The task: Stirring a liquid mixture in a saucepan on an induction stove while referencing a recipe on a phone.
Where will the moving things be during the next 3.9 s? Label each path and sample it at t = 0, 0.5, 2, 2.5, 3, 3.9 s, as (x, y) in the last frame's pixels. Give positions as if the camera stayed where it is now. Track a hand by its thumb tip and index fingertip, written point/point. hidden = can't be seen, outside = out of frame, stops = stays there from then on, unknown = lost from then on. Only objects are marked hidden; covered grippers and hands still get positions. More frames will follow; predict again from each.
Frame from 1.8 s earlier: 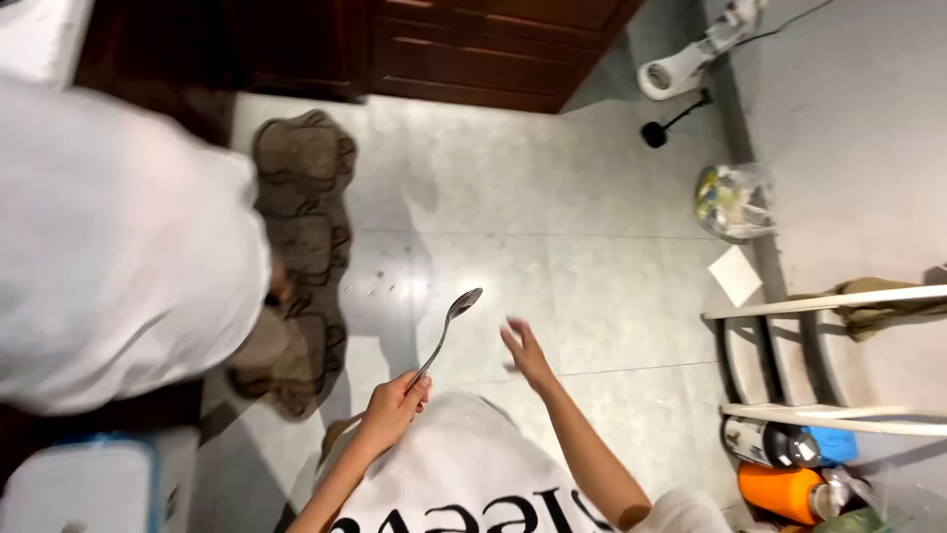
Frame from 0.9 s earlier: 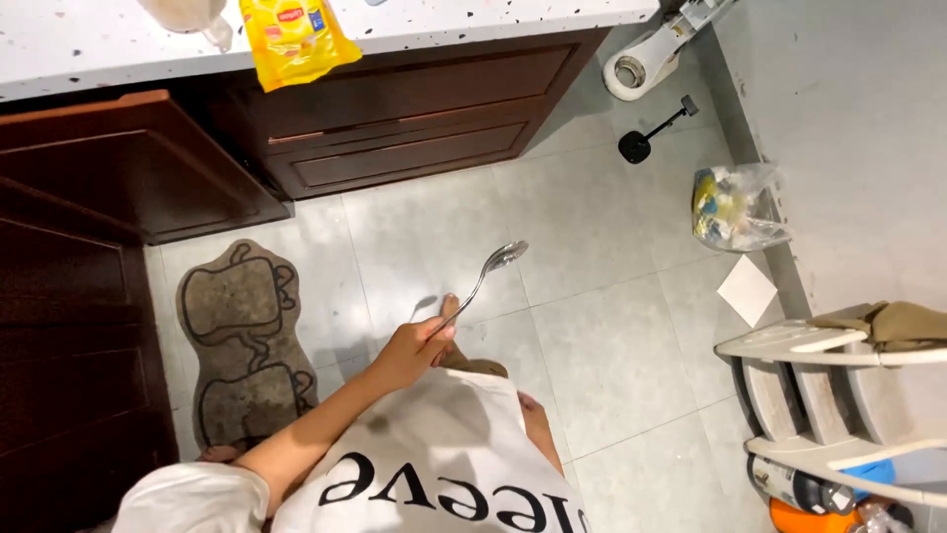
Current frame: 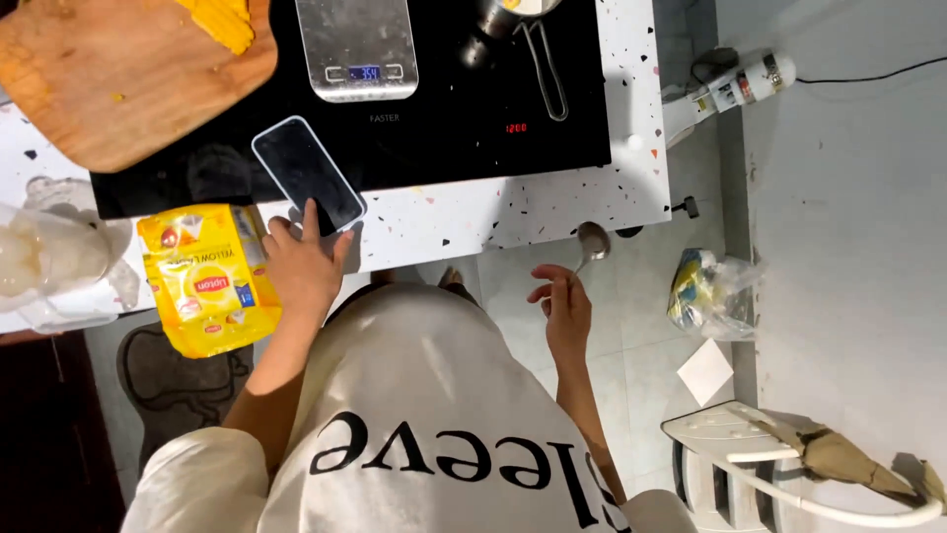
metal spoon: (586, 255) (597, 123) (563, 17) (561, 14) (564, 12) (558, 6)
smartphone in light blue case: (308, 175) (264, 173) hidden outside outside (337, 89)
left hand: (349, 231)/(309, 207) (268, 237)/(222, 233) (455, 215)/(394, 142) (453, 215)/(391, 136) (444, 204)/(387, 140) (373, 215)/(319, 181)
right hand: (562, 278)/(542, 270) (604, 167)/(605, 165) (594, 16)/(593, 14) (597, 4)/(599, 7) (608, 2)/(605, 13) (588, 3)/(581, 2)

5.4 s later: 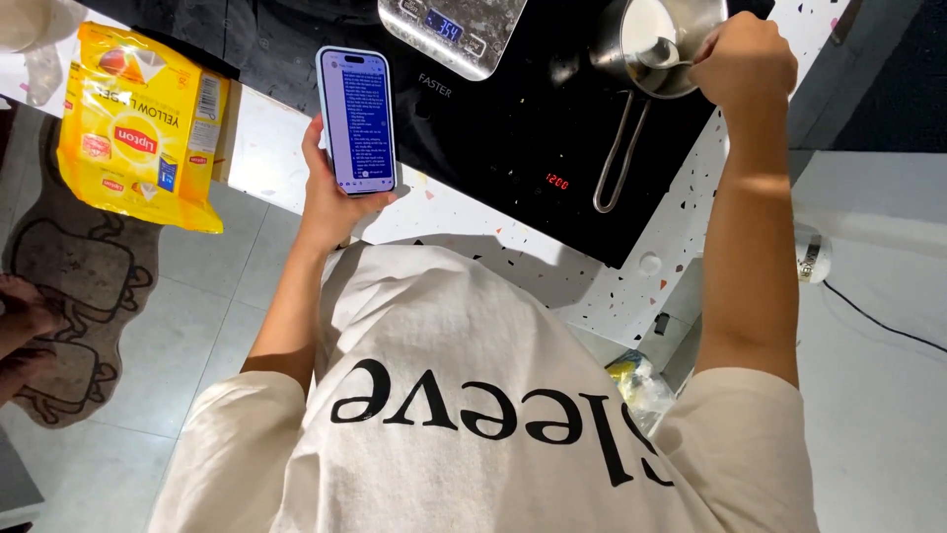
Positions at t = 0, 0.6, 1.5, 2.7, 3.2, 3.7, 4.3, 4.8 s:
left hand: (394, 196)/(324, 120) (382, 195)/(307, 115) (387, 194)/(309, 116) (376, 200)/(298, 125) (375, 204)/(293, 131) stops
right hand: (707, 72)/(692, 66) (725, 82)/(711, 69) (717, 79)/(705, 66) (711, 82)/(718, 69) (724, 78)/(730, 73) (719, 61)/(731, 51) (735, 72)/(717, 60) (719, 89)/(699, 85)

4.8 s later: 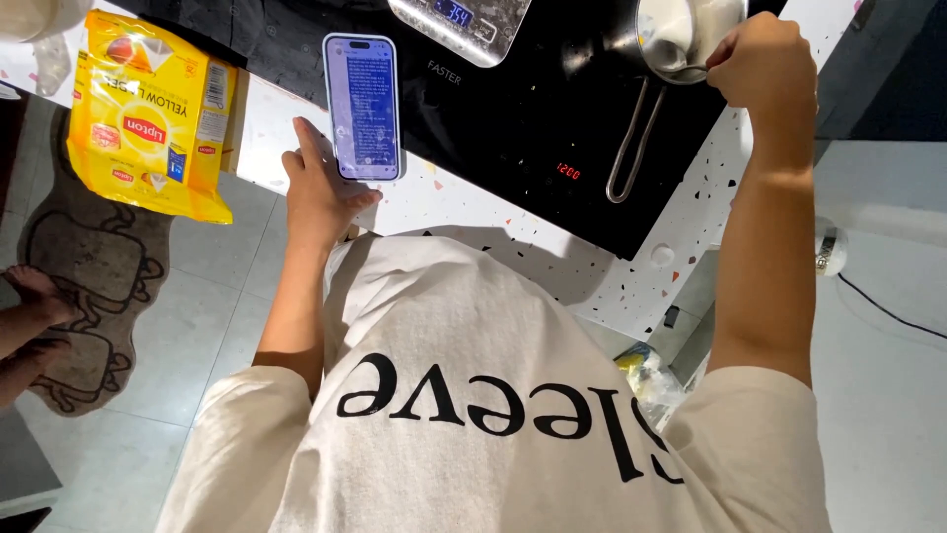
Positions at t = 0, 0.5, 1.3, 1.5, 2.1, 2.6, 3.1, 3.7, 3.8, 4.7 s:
metal spoon: (687, 67) (692, 41) (682, 51) (694, 43) (694, 46) (693, 44) (692, 47) (689, 50) stops
left hand: (374, 200)/(292, 121) (373, 199)/(290, 120) (373, 201)/(292, 122) (374, 201)/(292, 120) (373, 202)/(291, 121) (371, 202)/(293, 120) (374, 201)/(294, 119) (375, 201)/(294, 119) (374, 201)/(294, 119) (376, 200)/(325, 117)
right hand: (728, 77)/(707, 73) (735, 56)/(723, 47) (721, 63)/(706, 56) (731, 64)/(718, 56) (741, 68)/(724, 50) (740, 67)/(726, 49) (737, 69)/(723, 50) stops

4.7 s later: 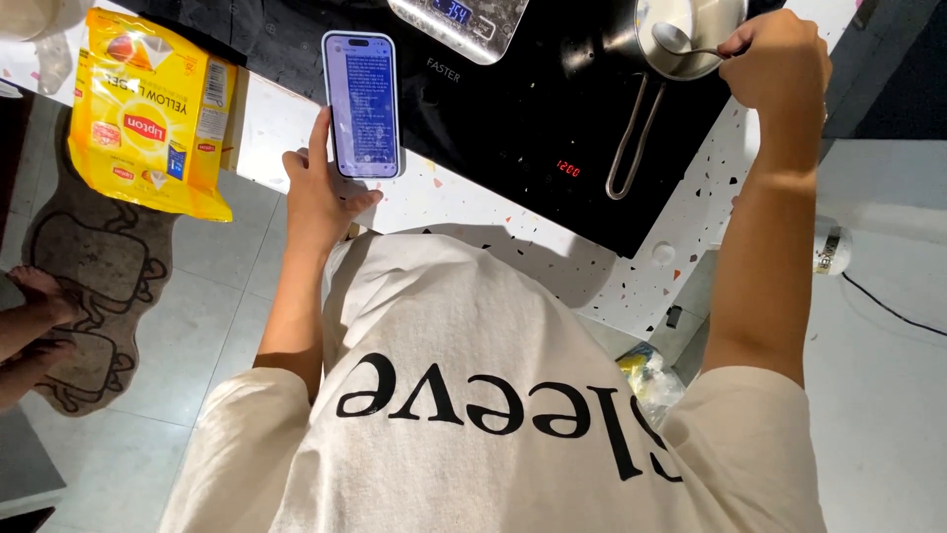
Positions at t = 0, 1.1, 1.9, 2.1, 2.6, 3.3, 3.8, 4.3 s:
metal spoon: (688, 50) (692, 42) (697, 45) (697, 43) (661, 58) (670, 48) (662, 38) (662, 38)
left hand: (374, 197)/(322, 113) (379, 201)/(357, 134) (381, 191)/(359, 125) (378, 187)/(358, 116) (376, 171)/(356, 102) (358, 180)/(335, 109) (362, 177)/(347, 116) (360, 165)/(342, 100)
right hand: (739, 65)/(723, 50) (745, 64)/(727, 46) (752, 64)/(733, 49) (751, 68)/(735, 48) (710, 82)/(693, 66) (721, 67)/(701, 54) (713, 63)/(690, 44) (711, 64)/(697, 44)

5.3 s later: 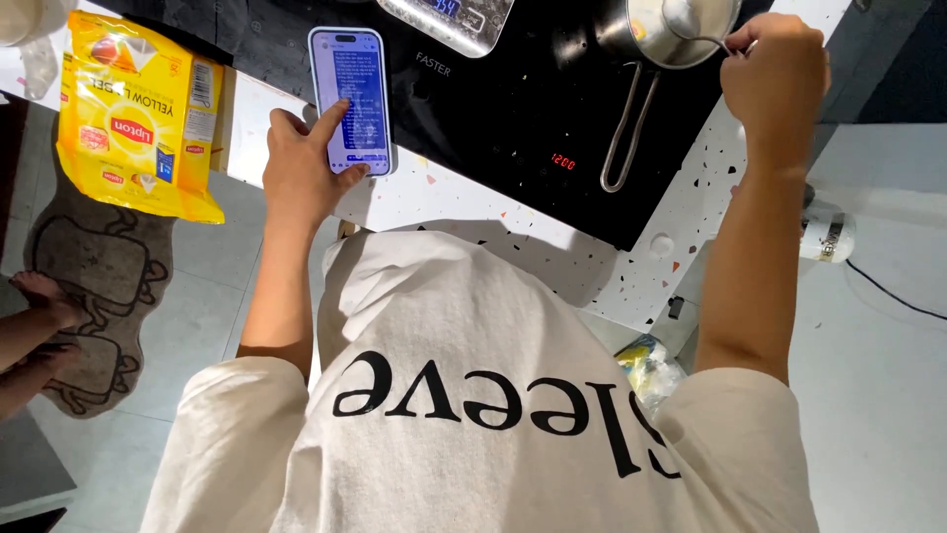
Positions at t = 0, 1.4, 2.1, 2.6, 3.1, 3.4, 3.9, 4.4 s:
metal spoon: (695, 36) (696, 45) (688, 48) (670, 53) (681, 53) (664, 84) (673, 75) (660, 70)
left hand: (363, 170)/(342, 101) (363, 175)/(340, 105) (361, 176)/(341, 108) (362, 176)/(340, 108) (360, 180)/(336, 113) (358, 187)/(340, 124) stops
right hand: (742, 54)/(733, 43) (742, 68)/(740, 61) (741, 78)/(731, 63) (721, 77)/(712, 69) (731, 69)/(716, 65) (717, 105)/(694, 103) (722, 103)/(701, 96) (698, 92)/(684, 90)

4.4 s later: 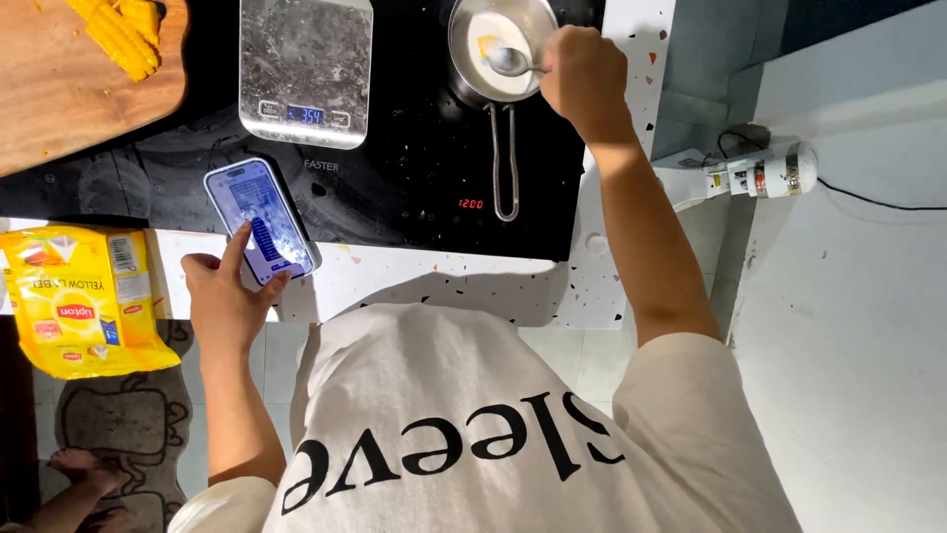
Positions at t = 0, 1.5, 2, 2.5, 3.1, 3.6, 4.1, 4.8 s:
metal spoon: (525, 65) (522, 28) (508, 10) (517, 7) (513, 18) (479, 44) (482, 61) (493, 51)
left hand: (284, 275)/(246, 225) (431, 252)/(436, 198) (426, 236)/(415, 183) (433, 246)/(434, 195) (478, 272)/(488, 207) (440, 275)/(435, 229) (437, 272)/(431, 229) (432, 270)/(425, 226)
right hand: (567, 72)/(553, 75) (574, 50)/(555, 51) (561, 32)/(549, 26) (555, 27)/(545, 15) (564, 37)/(551, 33) (536, 63)/(513, 65) (537, 72)/(520, 74) (539, 59)/(528, 58)

